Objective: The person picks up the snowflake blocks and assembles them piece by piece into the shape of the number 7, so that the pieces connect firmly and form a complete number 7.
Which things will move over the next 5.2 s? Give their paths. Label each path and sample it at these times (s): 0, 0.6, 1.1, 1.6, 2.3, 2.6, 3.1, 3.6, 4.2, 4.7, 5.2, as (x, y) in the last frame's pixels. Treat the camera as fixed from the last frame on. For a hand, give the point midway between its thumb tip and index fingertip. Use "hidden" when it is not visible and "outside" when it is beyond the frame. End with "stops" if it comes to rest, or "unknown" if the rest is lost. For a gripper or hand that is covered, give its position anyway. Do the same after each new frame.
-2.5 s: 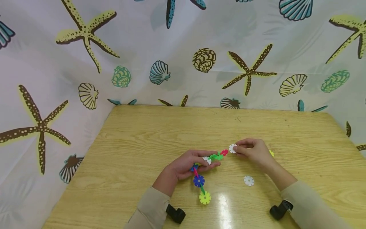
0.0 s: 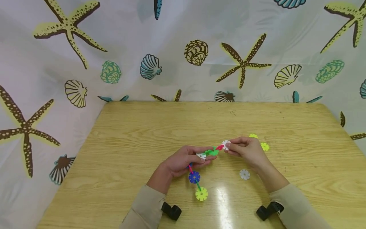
white snowflake block: (245, 174) (245, 174) (245, 174) (245, 174) (245, 174) (245, 174) (246, 172) (245, 171) (242, 166) (237, 156) (232, 148)
right hand: (214, 141) (214, 141) (212, 142) (218, 141) (228, 161) (228, 163) (229, 164) (230, 162) (228, 157) (224, 150) (219, 143)

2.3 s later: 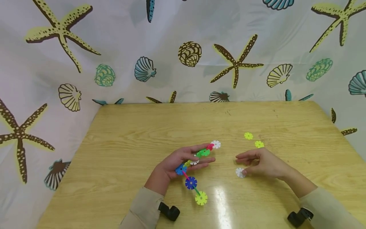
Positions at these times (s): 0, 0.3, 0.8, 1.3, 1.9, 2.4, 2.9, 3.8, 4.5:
white snowflake block: (241, 172) (241, 172) (243, 170) (241, 170) (238, 165) (232, 155) (228, 147) (224, 141) (223, 141)
right hand: (224, 160) (224, 162) (225, 163) (226, 161) (224, 157) (220, 150) (215, 142) (212, 137) (210, 137)

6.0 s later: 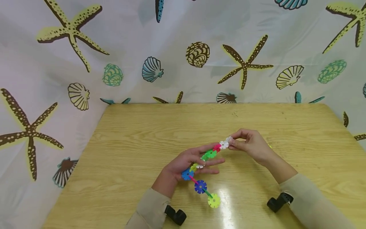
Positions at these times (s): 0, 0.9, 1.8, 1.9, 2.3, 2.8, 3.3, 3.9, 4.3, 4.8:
white snowflake block: (224, 144) (219, 150) stops
white snowflake block: (229, 141) (224, 146) stops
right hand: (216, 138) (210, 142) (224, 138) (226, 137) (229, 135) (236, 137) (244, 141) (247, 143) stops

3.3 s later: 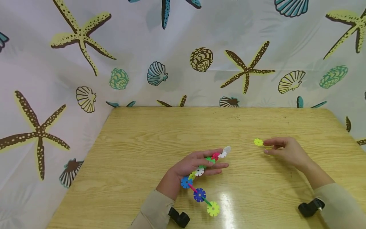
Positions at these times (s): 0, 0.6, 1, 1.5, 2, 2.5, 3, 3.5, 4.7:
yellow snowflake block: (269, 152) (269, 152) (270, 151) (271, 152) (269, 150) (265, 148) (260, 147) (253, 147) (241, 147)
right hand: (246, 144) (249, 146) (250, 146) (250, 147) (251, 144) (249, 143) (244, 141) (239, 142) (228, 142)

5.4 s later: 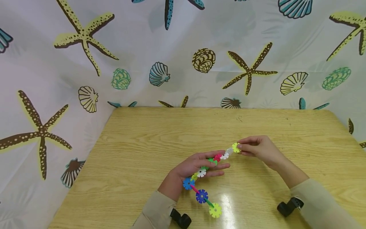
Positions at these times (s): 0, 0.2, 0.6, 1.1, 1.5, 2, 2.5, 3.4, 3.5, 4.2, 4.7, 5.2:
multicolored snowflake block chain: (199, 174) (199, 174) (199, 174) (198, 173) (199, 174) (199, 181) stops
yellow snowflake block: (236, 148) (236, 148) (234, 148) (232, 148) (233, 149) (229, 151) (229, 148) (228, 148) (228, 149) stops
right hand: (223, 142) (223, 142) (221, 142) (219, 144) (220, 146) (217, 146) (222, 140) (234, 140) (235, 140) (241, 139) stops

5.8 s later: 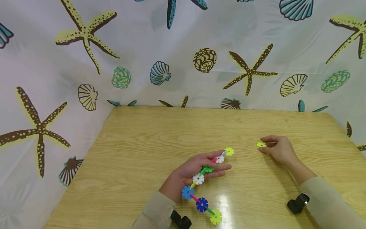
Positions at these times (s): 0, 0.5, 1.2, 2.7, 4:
yellow snowflake block: (261, 145) (261, 143) (257, 144) (243, 147) (239, 149)
right hand: (242, 141) (244, 138) (241, 139) (230, 143) (225, 146)

